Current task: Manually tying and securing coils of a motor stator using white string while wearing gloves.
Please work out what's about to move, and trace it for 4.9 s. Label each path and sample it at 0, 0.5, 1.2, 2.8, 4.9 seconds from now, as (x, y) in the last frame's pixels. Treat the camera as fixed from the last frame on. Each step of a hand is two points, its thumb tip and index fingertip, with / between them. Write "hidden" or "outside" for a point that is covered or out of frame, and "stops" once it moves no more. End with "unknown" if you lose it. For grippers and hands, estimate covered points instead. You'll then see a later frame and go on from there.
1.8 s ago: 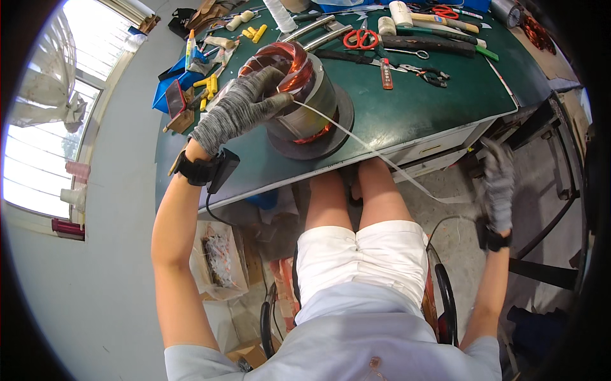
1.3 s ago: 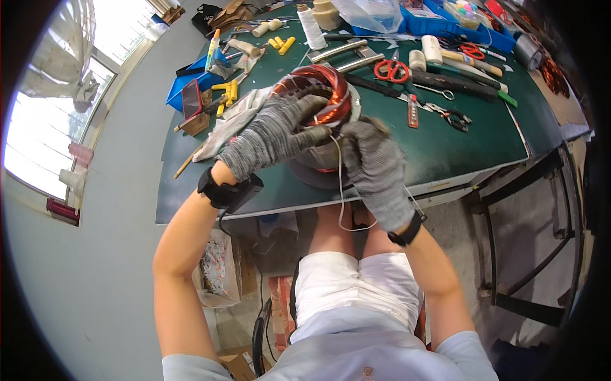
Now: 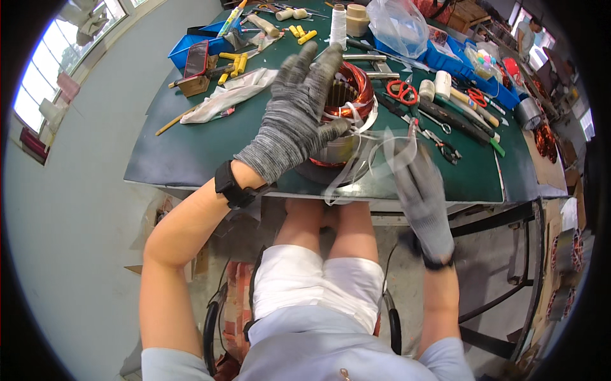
white lacing string: (358, 152) (358, 146) (353, 169) (403, 173) (374, 196)
left hand: (346, 128)/(339, 52) (343, 125)/(345, 96) (348, 125)/(351, 99) (341, 126)/(344, 99) (347, 128)/(341, 103)
right hand: (392, 173)/(389, 151) (424, 177)/(422, 165) (350, 170)/(357, 161) (458, 257)/(472, 240) (420, 115)/(430, 103)

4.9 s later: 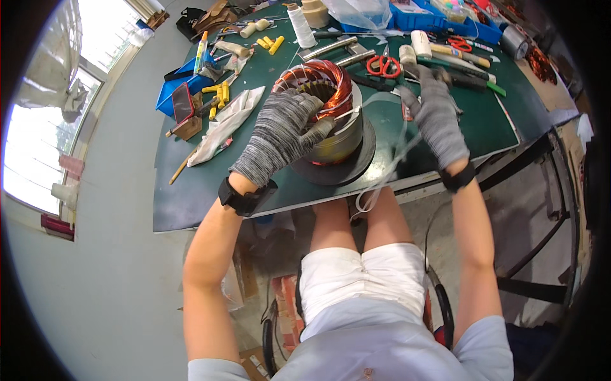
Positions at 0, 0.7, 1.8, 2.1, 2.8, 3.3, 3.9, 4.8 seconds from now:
motor stator with copper coils: (323, 110) (319, 110) (314, 105) (318, 108) (306, 120) (307, 117) (307, 109) (309, 108)
white lacing string: (382, 181) (358, 143) (356, 141) (408, 183) (450, 198) (335, 186) (343, 170) (344, 176)
thin metal lacing hook: hidden (315, 103) (539, 130) hidden hidden hidden hidden hidden
left hand: (330, 128)/(318, 105) (325, 127)/(308, 84) (336, 126)/(337, 112) (336, 129)/(341, 114) (324, 139)/(326, 124) (321, 140)/(323, 127) (325, 133)/(329, 117) (322, 135)/(331, 124)
right hand: (400, 87)/(405, 70) (365, 178)/(361, 161) (397, 119)/(396, 104) unknown

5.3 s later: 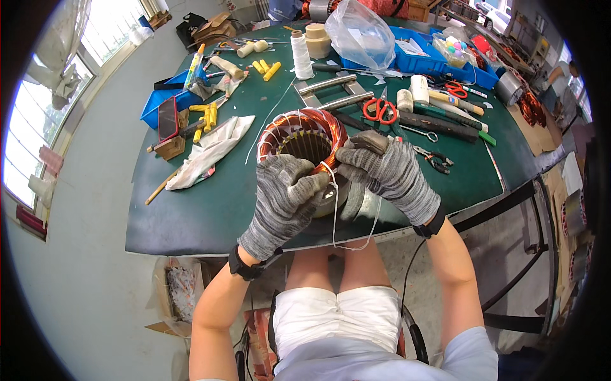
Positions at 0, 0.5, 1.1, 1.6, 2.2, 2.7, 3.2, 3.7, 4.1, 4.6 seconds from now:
motor stator with copper coils: (304, 155) (309, 155) (308, 159) (316, 159) (316, 155) (313, 185) (316, 159) (311, 154) (313, 156) (308, 162)
white lacing string: (336, 224) (337, 226) (333, 249) (366, 216) (398, 238) (294, 199) (403, 229) (342, 222) (331, 252) (349, 242)
left hand: (318, 191)/(327, 178) (323, 184)/(329, 172) (320, 189)/(322, 178) (319, 180)/(316, 165) (319, 184)/(316, 158) (314, 173)/(307, 121) (321, 176)/(320, 144) (322, 175)/(316, 154) (336, 173)/(326, 156) (315, 180)/(316, 154)
right hand: (342, 173)/(340, 152) (335, 196)/(346, 177) (365, 204)/(341, 170) (374, 162)/(368, 132) (340, 194)/(363, 156) (319, 168)/(314, 124) (472, 322)/(476, 313) (346, 200)/(341, 189) (380, 183)/(369, 177) (369, 166)/(345, 155)

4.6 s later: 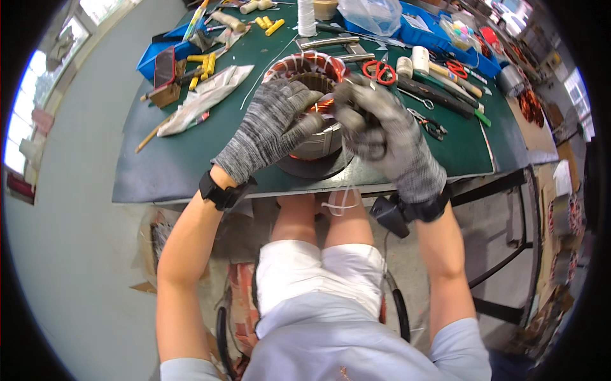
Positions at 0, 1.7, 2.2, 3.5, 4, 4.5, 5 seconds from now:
white lacing string: (344, 186) (367, 199) (324, 196) (360, 151) (385, 171) (340, 92) (350, 196)
left hand: (313, 122)/(316, 98) (316, 128)/(325, 99) (306, 129)/(326, 99) (320, 126)/(331, 89) (323, 129)/(328, 97) (320, 110)/(306, 49) (313, 127)/(326, 104)
right hand: (371, 108)/(348, 97) (460, 222)/(463, 223) (328, 175)/(314, 169) (409, 156)/(409, 139) (336, 131)/(347, 114) (316, 103)/(316, 62) (457, 254)/(462, 242)

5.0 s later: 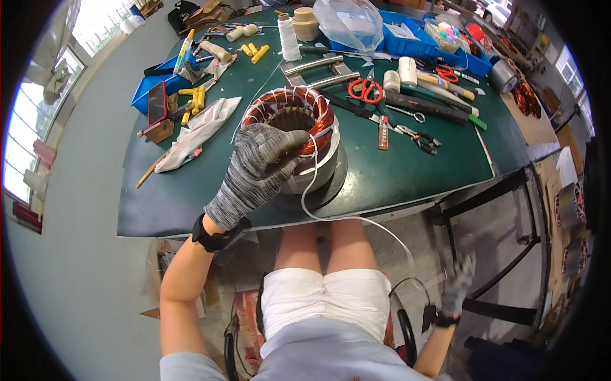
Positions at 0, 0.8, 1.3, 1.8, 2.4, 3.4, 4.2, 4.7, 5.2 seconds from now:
white lacing string: (348, 217) (303, 205) (317, 231) (323, 242) (344, 183) (346, 205) (354, 211) (308, 246) (355, 239)
thin metal lacing hook: hidden (315, 174) (344, 181) (332, 178) hidden hidden hidden hidden hidden
left hand: (295, 160)/(304, 135) (303, 162)/(320, 135) (311, 161)/(325, 133) (314, 160)/(322, 140) (302, 150)/(301, 136) (300, 150)/(272, 78) (299, 154)/(308, 138) (311, 149)/(311, 125) (311, 149)/(303, 125)
right hand: (463, 266)/(467, 252) (314, 181)/(327, 161) (358, 184)/(341, 188) (367, 178)/(354, 172) (372, 109)/(354, 114) (332, 212)/(320, 182) (396, 259)/(395, 250) (341, 172)/(320, 162) (335, 172)/(322, 124)

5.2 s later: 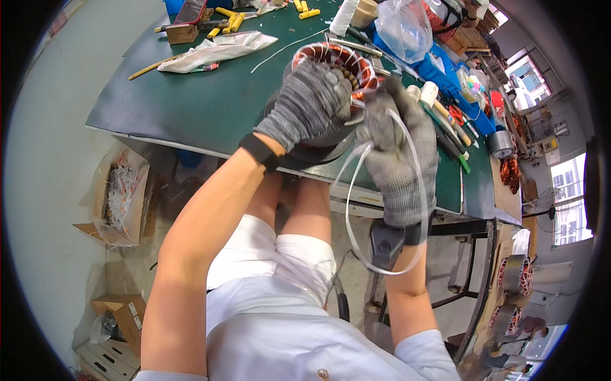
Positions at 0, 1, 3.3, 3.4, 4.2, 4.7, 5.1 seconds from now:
motor stator with copper coils: (329, 93) (338, 92) (330, 87) (315, 84) (342, 92) (342, 85) (342, 87)
white lacing string: (351, 205) (357, 111) (315, 149) (275, 170) (353, 143) (349, 120) (359, 114)
left hand: (341, 111)/(343, 88) (340, 110)/(342, 92) (317, 102)/(322, 82) (292, 95)/(297, 79) (334, 106)/(334, 95) (336, 102)/(345, 85) (341, 105)/(353, 84)
right hand: (374, 134)/(379, 93) (374, 140)/(380, 117) (362, 123)/(358, 108) (357, 125)/(348, 116) (378, 123)/(378, 106) (357, 134)/(370, 108) (366, 142)/(393, 115)

